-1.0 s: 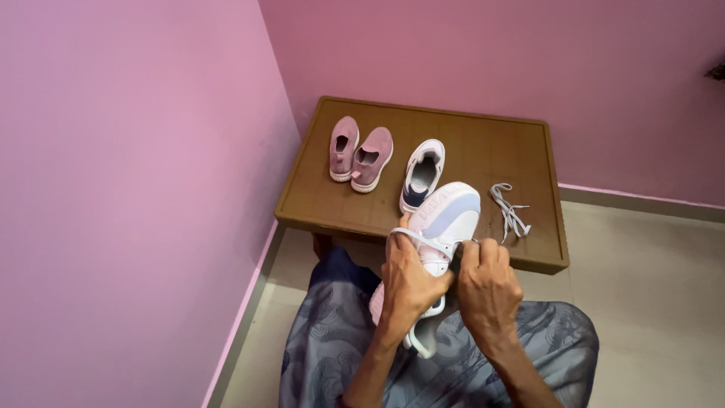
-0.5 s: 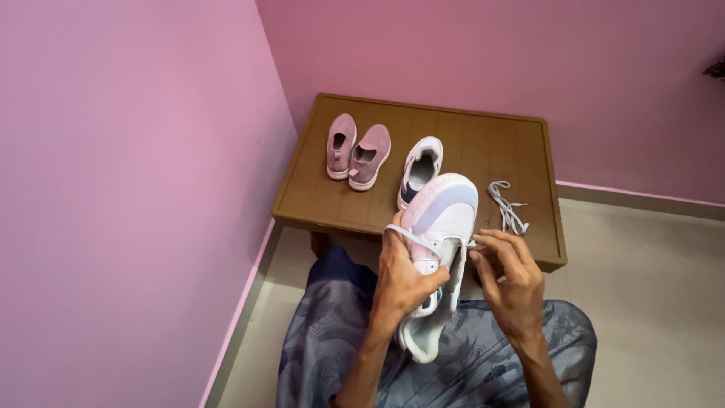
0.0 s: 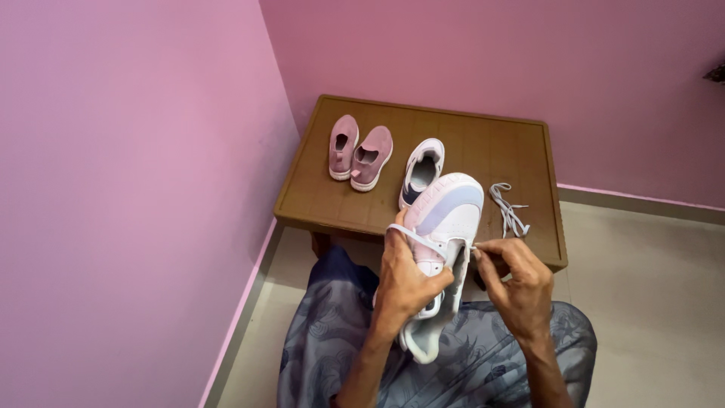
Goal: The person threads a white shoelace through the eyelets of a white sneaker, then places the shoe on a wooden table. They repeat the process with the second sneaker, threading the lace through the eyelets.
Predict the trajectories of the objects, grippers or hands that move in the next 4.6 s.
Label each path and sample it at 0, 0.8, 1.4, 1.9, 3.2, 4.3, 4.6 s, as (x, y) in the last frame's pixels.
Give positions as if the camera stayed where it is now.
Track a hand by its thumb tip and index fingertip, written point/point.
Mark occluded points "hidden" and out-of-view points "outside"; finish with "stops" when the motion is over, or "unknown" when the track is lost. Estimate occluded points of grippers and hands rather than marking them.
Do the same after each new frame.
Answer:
white sneaker with lavender stripe: (437, 258) (431, 259) (425, 260) (421, 269) (427, 272) (437, 251) (434, 252)
white shoelace: (425, 240) (423, 240) (422, 240) (426, 246) (432, 248) (439, 259) (435, 252)
left hand: (448, 266)/(406, 205) (449, 263)/(399, 205) (447, 266)/(397, 214) (441, 272)/(400, 219) (444, 271)/(409, 222) (450, 252)/(407, 213) (443, 256)/(400, 204)
right hand: (476, 252)/(479, 245) (459, 259)/(474, 245) (464, 262)/(462, 244) (462, 267)/(461, 266) (467, 271)/(465, 270) (402, 344)/(402, 335) (449, 287)/(442, 268)

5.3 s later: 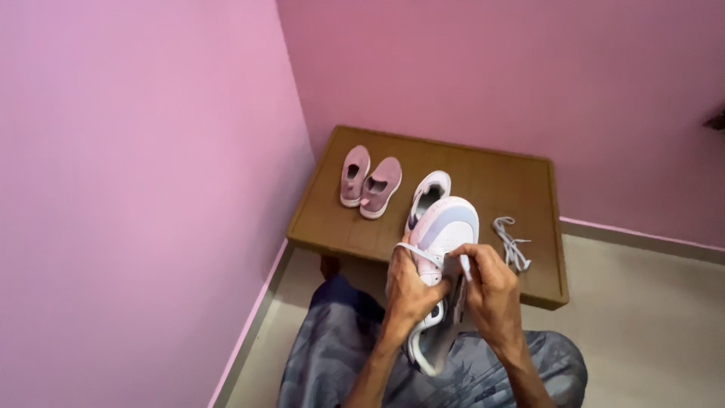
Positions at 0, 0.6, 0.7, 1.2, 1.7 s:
white sneaker with lavender stripe: (436, 275) (426, 272) (425, 272) (432, 230) (448, 232)
white shoelace: (439, 258) (427, 296) (423, 299) (452, 290) (459, 244)
left hand: (448, 278)/(411, 230) (439, 261)/(407, 244) (435, 262)/(405, 244) (448, 224)/(407, 188) (462, 239)/(428, 185)
right hand: (465, 259)/(460, 252) (403, 357)/(392, 346) (407, 361)/(397, 352) (471, 266)/(474, 250) (470, 247)/(469, 230)

